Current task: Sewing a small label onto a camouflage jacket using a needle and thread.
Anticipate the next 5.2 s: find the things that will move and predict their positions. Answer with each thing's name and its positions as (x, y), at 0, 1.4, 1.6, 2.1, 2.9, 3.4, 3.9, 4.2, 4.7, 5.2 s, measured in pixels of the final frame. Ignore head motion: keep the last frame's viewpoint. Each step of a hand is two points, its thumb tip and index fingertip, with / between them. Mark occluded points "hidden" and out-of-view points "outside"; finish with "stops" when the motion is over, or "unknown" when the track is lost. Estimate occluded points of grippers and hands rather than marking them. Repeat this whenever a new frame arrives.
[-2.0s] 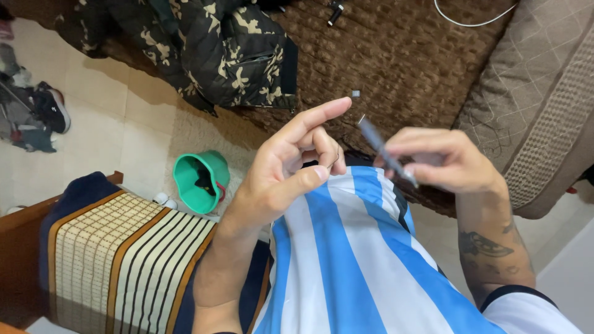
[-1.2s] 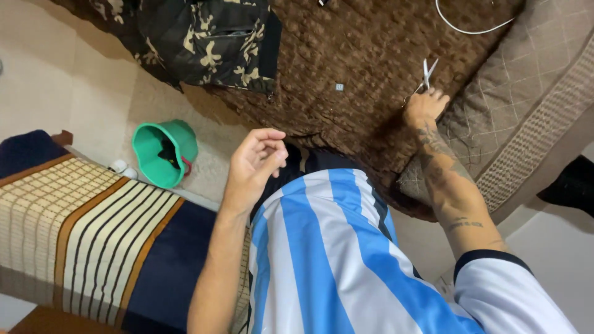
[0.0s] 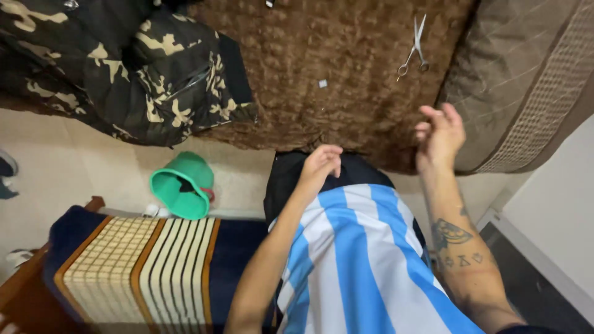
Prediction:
small black label with white lettering: (323, 83) (309, 124) (282, 154) (219, 233) (186, 271) (187, 274) (185, 283) (183, 289) (182, 291) (184, 294)
sewing needle with black thread: hidden (318, 139) (284, 180) (209, 285) (170, 326) (177, 320) (168, 323) (167, 326) (171, 330) (180, 329)
left hand: (338, 163)/(339, 153) (299, 126)/(300, 120) (266, 171)/(269, 156) (192, 285)/(184, 273) (153, 332)/outside outside outside outside outside outside
right hand: (434, 114)/(446, 108) (322, 149)/(335, 152) (289, 188)/(306, 193) (225, 300)/(238, 309) outside outside outside outside outside (200, 330)/outside

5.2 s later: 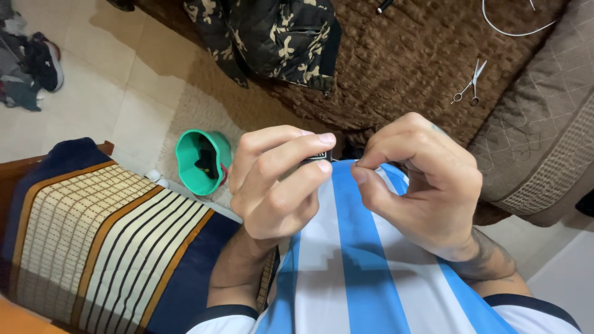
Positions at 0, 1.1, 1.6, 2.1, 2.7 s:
small black label with white lettering: (319, 156) (343, 175) (351, 175) (350, 177) (354, 198)
sewing needle with black thread: (344, 161) (352, 175) hidden hidden (368, 131)
left hand: (326, 154)/(329, 164) (350, 177)/(353, 181) (347, 181)/(353, 183) (349, 188)/(352, 187) (349, 201)/(346, 197)
right hand: (356, 174)/(366, 166) (353, 179)/(359, 174) (369, 175)/(367, 167) (360, 174)/(358, 174) (375, 115)/(369, 115)

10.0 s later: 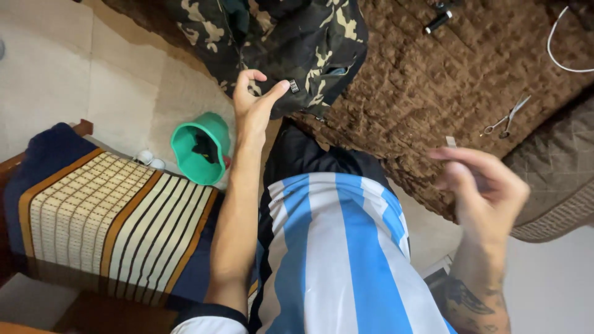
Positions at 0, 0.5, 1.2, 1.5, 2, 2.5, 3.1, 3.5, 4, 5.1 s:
small black label with white lettering: (292, 86) (309, 93) (293, 97) (298, 101) (290, 110) (298, 115) (299, 113) (298, 113) (304, 115) (329, 139)
sewing needle with black thread: hidden hidden (339, 94) (329, 102) (317, 115) (315, 122) (316, 117) (316, 118) (318, 121) (336, 148)
camouflage jacket: (283, 48) (285, 55) (287, 73) (290, 65) (315, 41) stops
left hand: (283, 87)/(265, 83) (302, 98)/(286, 89) (291, 98)/(286, 96) (294, 101)/(289, 103) (289, 119)/(281, 119) (304, 122)/(290, 113) (307, 121)/(289, 111) (306, 121)/(286, 111) (311, 122)/(293, 115) (339, 146)/(335, 140)
right hand: (452, 166)/(451, 150) (315, 93)/(322, 85) (348, 105)/(355, 86) (337, 108)/(341, 104) (323, 127)/(322, 113) (325, 134)/(326, 122) (328, 128)/(327, 120) (328, 129)/(328, 121) (327, 134)/(328, 120) (339, 151)/(341, 147)

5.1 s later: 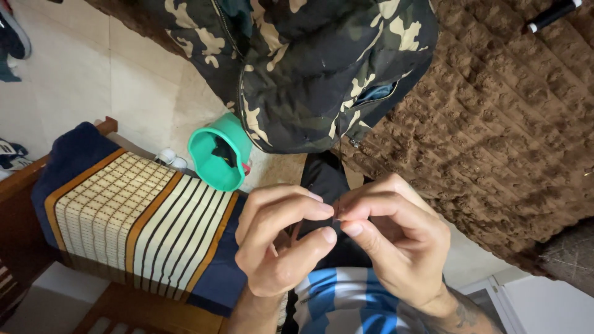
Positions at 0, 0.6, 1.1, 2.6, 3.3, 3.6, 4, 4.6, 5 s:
small black label with white lettering: (325, 221) (329, 222) (333, 204) (325, 188) (353, 190) (360, 189) (368, 196) (289, 210) (258, 191)
sewing needle with black thread: (339, 220) (340, 221) hidden (343, 163) hidden hidden hidden hidden (324, 149)
left hand: (342, 226)/(331, 233) (346, 226)/(342, 232) (341, 207)/(341, 210) (331, 190)/(329, 180) (356, 202)/(354, 180) (362, 205)/(359, 179) (368, 212)/(369, 188) (292, 220)/(287, 205) (262, 197)/(256, 191)
right hand: (344, 225)/(346, 217) (346, 227)/(349, 219) (341, 207)/(355, 194) (347, 138)/(340, 154) (522, 95)/(512, 97) (540, 96)/(531, 99) (537, 107)/(535, 109) (439, 138)/(436, 136) (323, 171)/(324, 158)

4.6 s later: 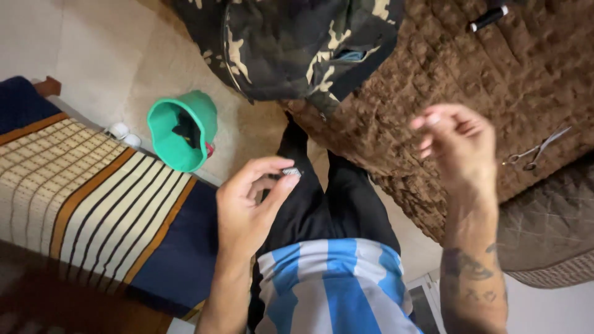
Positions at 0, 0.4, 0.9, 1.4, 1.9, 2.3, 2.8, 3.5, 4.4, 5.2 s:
small black label with white lettering: (291, 173) (262, 150) (282, 116) (283, 125) (288, 131) (286, 129) (282, 130) (285, 134) (283, 138) (274, 142)
sewing needle with black thread: hidden (329, 112) (313, 112) (315, 115) (317, 117) (316, 120) (314, 126) (315, 134) (306, 141) (294, 145)
camouflage jacket: (292, 45) (292, 45) (298, 75) (289, 80) (287, 80) (288, 79) (281, 79) (280, 82) stops
left hand: (294, 184)/(289, 168) (266, 157)/(260, 149) (279, 122)/(281, 110) (278, 130)/(282, 119) (281, 135)/(284, 124) (281, 134)/(284, 123) (275, 134)/(277, 123) (279, 140)/(280, 125) (280, 143)/(280, 128) (271, 153)/(255, 134)
right hand: (431, 113)/(430, 111) (327, 134)/(328, 122) (315, 134)/(320, 121) (317, 135)/(323, 123) (320, 132)/(323, 122) (319, 135)/(324, 128) (316, 134)/(323, 129) (314, 138)/(324, 133) (306, 142)/(311, 137) (297, 144)/(300, 141)

